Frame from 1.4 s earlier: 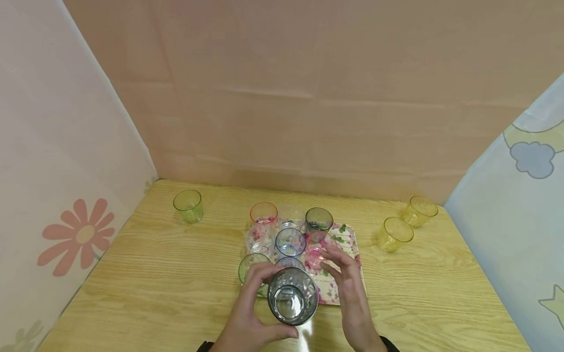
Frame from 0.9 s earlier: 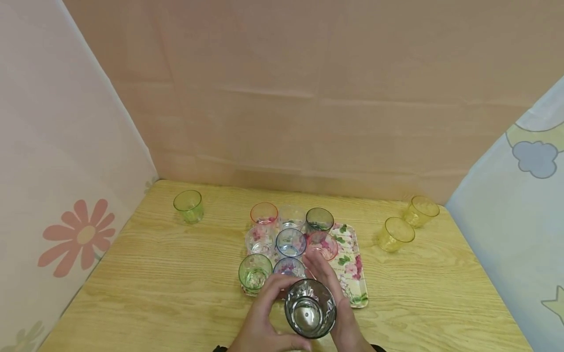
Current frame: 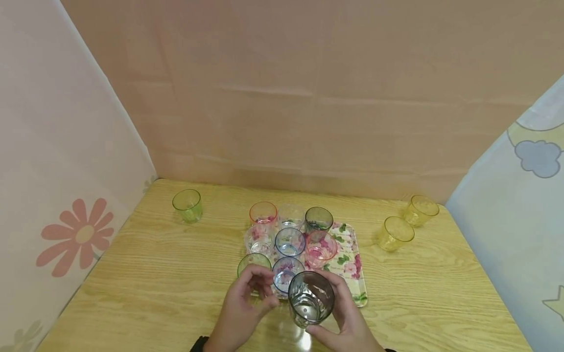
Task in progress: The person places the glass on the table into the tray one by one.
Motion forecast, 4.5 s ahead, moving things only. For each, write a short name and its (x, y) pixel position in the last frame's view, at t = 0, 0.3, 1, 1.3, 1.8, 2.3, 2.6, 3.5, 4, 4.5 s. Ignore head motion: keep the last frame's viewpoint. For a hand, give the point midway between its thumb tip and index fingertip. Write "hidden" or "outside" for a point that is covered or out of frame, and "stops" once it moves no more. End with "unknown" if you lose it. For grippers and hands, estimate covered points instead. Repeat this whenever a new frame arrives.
dark grey glass: (310, 299) (324, 293) (339, 286) (339, 286) (335, 283) (324, 281) stops
left hand: (280, 289) (230, 256) (241, 274) (243, 277) stops
right hand: (317, 303) (330, 296) (343, 289) (343, 288) (337, 287) (329, 287) (326, 287) (358, 272) (376, 305) (368, 306)

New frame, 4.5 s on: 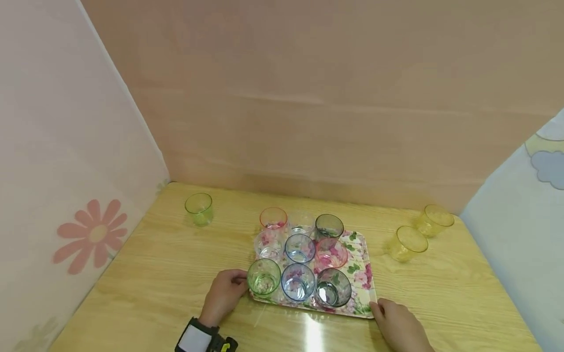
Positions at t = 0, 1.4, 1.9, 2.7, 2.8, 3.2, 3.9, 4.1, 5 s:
green glass: (199, 208) (199, 208) (200, 209) (200, 213) (203, 215) (213, 218) (273, 254) (305, 275) (342, 295)
left hand: (253, 282) (194, 201) (201, 205) (202, 208) (205, 210) (217, 215) (279, 254) (308, 278) (335, 295)
right hand: (379, 316) (377, 315) (376, 315) (377, 315) (376, 315) (379, 314) (382, 264) (373, 260) (359, 280)

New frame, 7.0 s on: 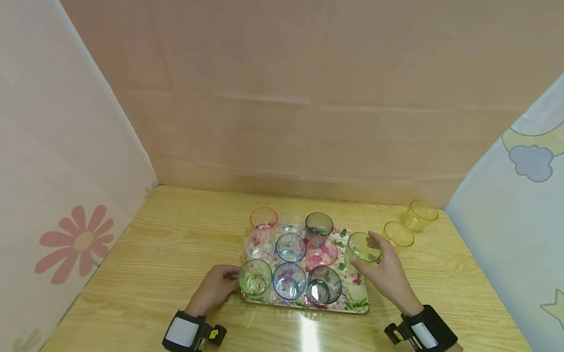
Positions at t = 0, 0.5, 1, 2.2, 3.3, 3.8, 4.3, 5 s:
green glass: (362, 250) (349, 241) (346, 234) stops
yellow glass: (397, 237) (397, 237) (397, 237) (397, 237) (395, 237) (396, 238) (399, 239) (373, 252)
right hand: (366, 247) (354, 240) (352, 232) (380, 217) (408, 235) (404, 236) (408, 239) (377, 252)

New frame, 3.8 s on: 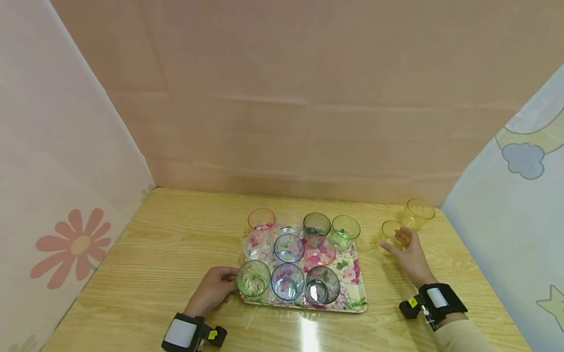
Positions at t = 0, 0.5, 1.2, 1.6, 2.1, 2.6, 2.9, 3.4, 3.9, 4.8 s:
yellow glass: (393, 237) (396, 238) (371, 251) (357, 258) (351, 260) stops
right hand: (401, 235) (405, 238) (375, 251) (360, 260) (354, 262) (354, 261) (355, 262) (400, 234) (440, 202) (431, 213)

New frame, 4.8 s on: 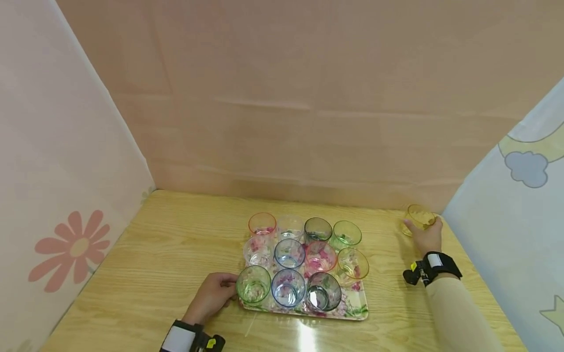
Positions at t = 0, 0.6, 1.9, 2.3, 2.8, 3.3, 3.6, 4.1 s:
yellow glass: (418, 220) (419, 219) (405, 241) (399, 273) (374, 297) (365, 297) (361, 296) (358, 295)
right hand: (433, 219) (434, 216) (419, 243) (407, 278) (382, 301) (372, 303) (367, 304) (364, 303)

